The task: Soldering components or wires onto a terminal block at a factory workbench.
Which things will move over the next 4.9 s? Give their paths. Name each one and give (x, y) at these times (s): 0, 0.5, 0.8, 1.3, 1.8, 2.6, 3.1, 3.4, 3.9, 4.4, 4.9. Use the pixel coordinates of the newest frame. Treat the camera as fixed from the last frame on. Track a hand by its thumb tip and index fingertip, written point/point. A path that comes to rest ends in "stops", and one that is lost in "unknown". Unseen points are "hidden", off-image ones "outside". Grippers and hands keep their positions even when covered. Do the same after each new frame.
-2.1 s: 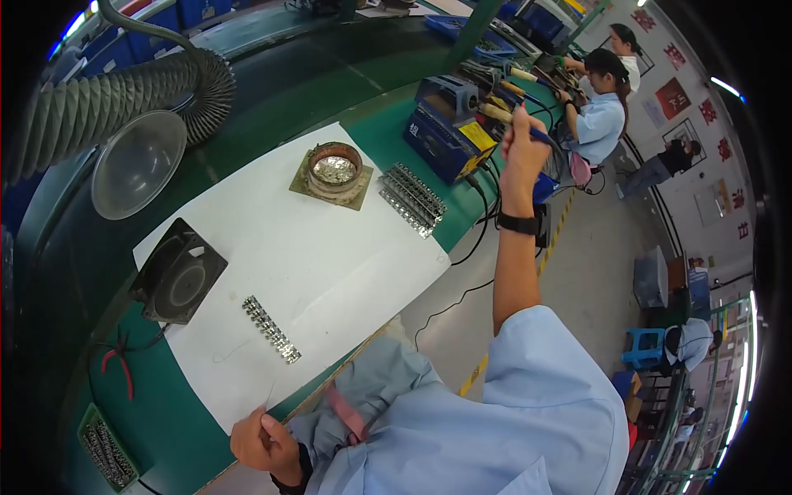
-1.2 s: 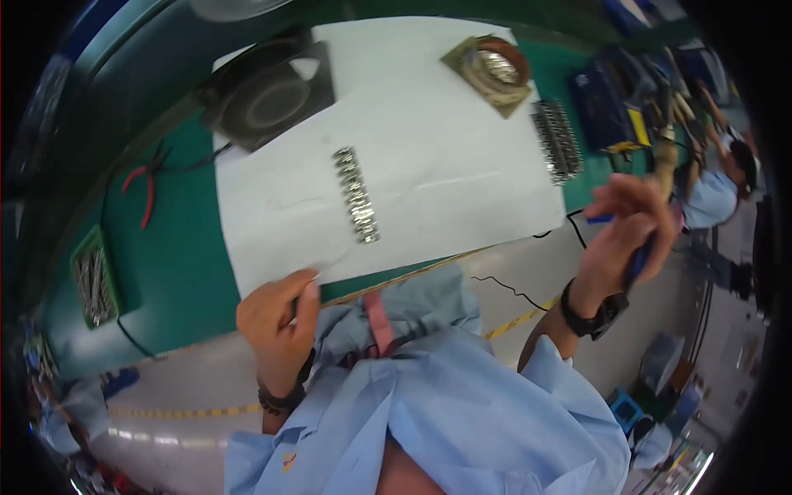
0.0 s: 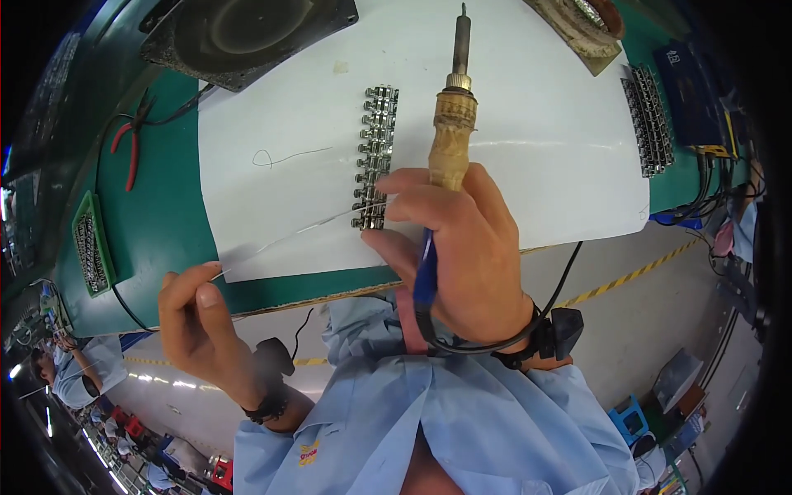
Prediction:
soldering iron with blue handle: (450, 155) (531, 148) (505, 138) (510, 158) (538, 140) (547, 139) (583, 131) (588, 155) (532, 144) (542, 139) (702, 169)
long piece of solder wire: (299, 231) (366, 221) (365, 211) (377, 254) (383, 224) (400, 230) (308, 201) (317, 184) (324, 197) (328, 205) (287, 194)
left hand: (205, 280)/(205, 267) (259, 271)/(253, 266) (283, 256)/(275, 261) (306, 291)/(280, 280) (262, 266)/(260, 259) (303, 252)/(299, 253) (275, 244)/(251, 256) (296, 233)/(265, 250) (308, 239)/(280, 253) (309, 250)/(283, 267) (250, 249)/(248, 255)
right hand: (393, 232)/(410, 208) (466, 211)/(476, 195) (461, 201)/(463, 189) (474, 229)/(476, 213) (499, 198)/(506, 189) (513, 203)/(519, 189) (586, 219)/(580, 139) (621, 218)/(619, 145) (583, 184)/(584, 130) (596, 167)/(595, 138) (721, 211)/(719, 179)

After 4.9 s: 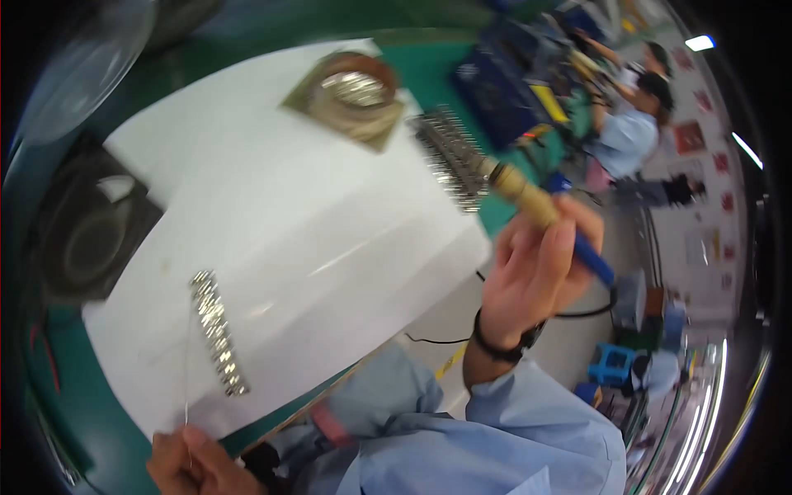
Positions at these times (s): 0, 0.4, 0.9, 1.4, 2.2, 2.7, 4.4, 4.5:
soldering iron with blue handle: (532, 202) (629, 126) (653, 161) (427, 245) (343, 280) (333, 272) (339, 286) (339, 284)
long piece of solder wire: (187, 377) (192, 357) (196, 357) (214, 361) (230, 369) (231, 369) (229, 383) (229, 383)
left hand: (180, 431)/(181, 436) (193, 417)/(184, 417) (190, 418)/(189, 422) (219, 409)/(208, 425) (231, 405)/(218, 430) (233, 409)/(222, 430) (233, 414)/(223, 442) (234, 413)/(223, 442)
right hand: (565, 230)/(557, 196) (637, 116)/(630, 113) (674, 162)/(665, 156) (502, 261)/(486, 223) (405, 279)/(379, 237) (386, 274)/(367, 236) (371, 300)/(353, 263) (370, 302)/(350, 266)

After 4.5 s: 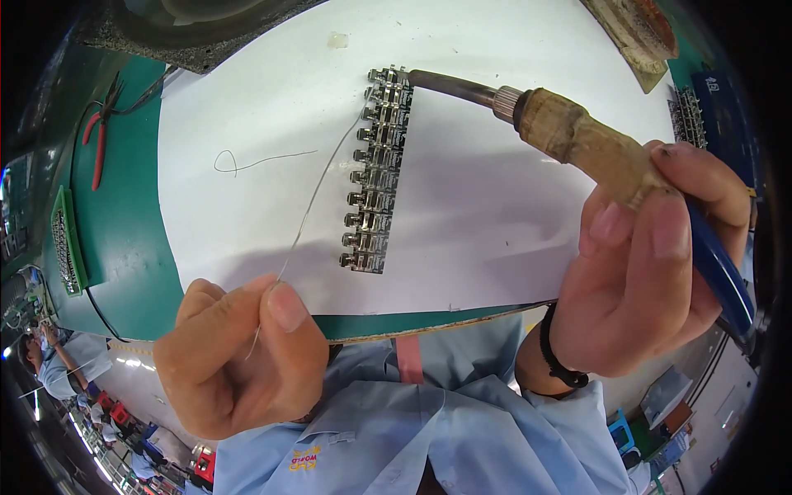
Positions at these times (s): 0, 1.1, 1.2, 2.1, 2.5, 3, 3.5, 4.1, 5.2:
soldering iron with blue handle: (594, 148) (575, 118) (575, 117) (590, 179) (568, 166) (556, 166) (582, 174) (565, 159) (576, 186)
long piece of solder wire: (303, 223) (313, 217) (306, 220) (316, 223) (312, 222) (306, 220) (316, 226) stops
left hand: (286, 271)/(245, 307) (300, 262)/(257, 274) (294, 265)/(249, 283) (297, 267)/(255, 290) unknown
right hand: (646, 201)/(612, 137) (664, 150)/(617, 122) (661, 159)/(618, 126) (681, 264)/(689, 205) (672, 248)/(674, 188) (664, 246)/(659, 177) (653, 231)/(641, 158) (654, 222)/(633, 154) (654, 271)/(650, 205)

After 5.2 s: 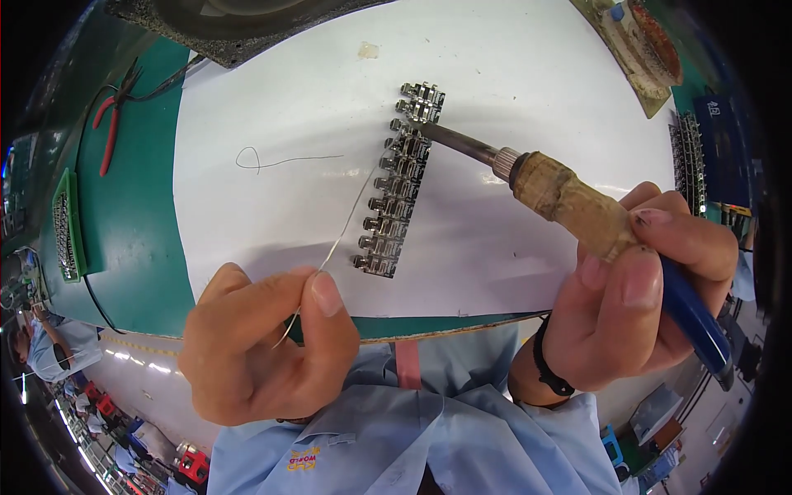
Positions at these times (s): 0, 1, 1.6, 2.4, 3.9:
soldering iron with blue handle: (582, 208) hidden (573, 199) (585, 173) (602, 168)
left hand: (325, 271)/(291, 284) (315, 275)/(285, 288) (321, 265)/(296, 275) stops

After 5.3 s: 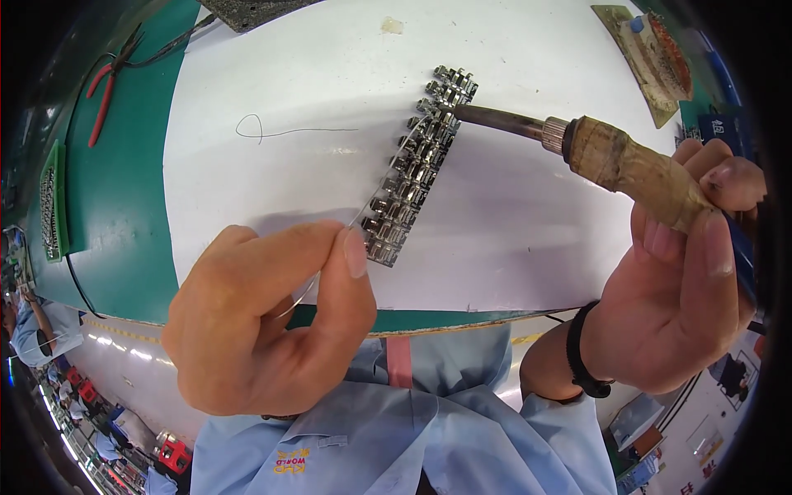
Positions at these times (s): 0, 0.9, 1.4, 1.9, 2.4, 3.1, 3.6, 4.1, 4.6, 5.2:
soldering iron with blue handle: (634, 170) (619, 154) (677, 240) (598, 246) (578, 232) (572, 234) (610, 248) (598, 239) (604, 213) (598, 204)
long piece of solder wire: (368, 202) (354, 203) (351, 204) (361, 209) (361, 205) (350, 204) (350, 206) (355, 206) (360, 206) (368, 208)
left hand: (345, 231)/(317, 237) (329, 236)/(301, 241) (326, 233)/(300, 243) (338, 244)/(312, 250) (340, 233)/(311, 244) (335, 238)/(302, 247) (331, 235)/(301, 248) unknown
right hand: (712, 197)/(697, 148) (706, 219)/(700, 176) (683, 222)/(676, 171) (632, 247)/(632, 187) (625, 278)/(630, 218) (621, 312)/(630, 253) (631, 331)/(638, 267) (658, 327)/(661, 254) (678, 281)/(665, 226) (669, 269)/(660, 244)

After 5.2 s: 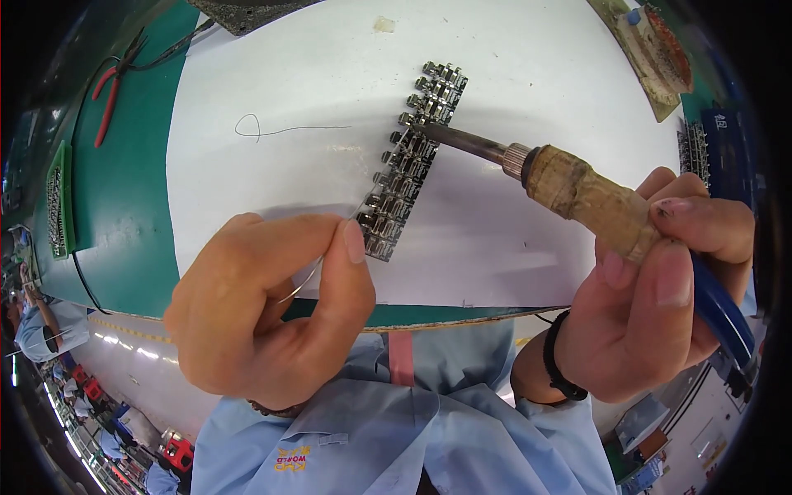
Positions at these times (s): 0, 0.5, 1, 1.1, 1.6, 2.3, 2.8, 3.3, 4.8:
soldering iron with blue handle: (590, 198) (590, 198) (595, 262) (586, 260) (567, 246) (558, 252) (589, 254) (568, 241) (608, 227)
long piece of solder wire: (364, 204) (357, 201) (358, 205) (358, 205) (354, 206) (344, 202) (346, 204) (353, 204) (273, 260)
left hand: (343, 218)/(321, 228) (338, 220)/(314, 230) (338, 225)/(310, 238) (340, 224)/(311, 237) (336, 222)/(313, 236) (329, 216)/(308, 229) (330, 215)/(309, 228) (339, 214)/(318, 230) (325, 200)/(302, 218)
right hand: (664, 264)/(654, 238) (658, 278)/(644, 277) (672, 348)/(683, 292) (667, 344)/(679, 288) (635, 319)/(643, 269) (609, 329)/(625, 282) (634, 343)/(647, 289) (632, 323)/(636, 267) (703, 286)/(684, 208)

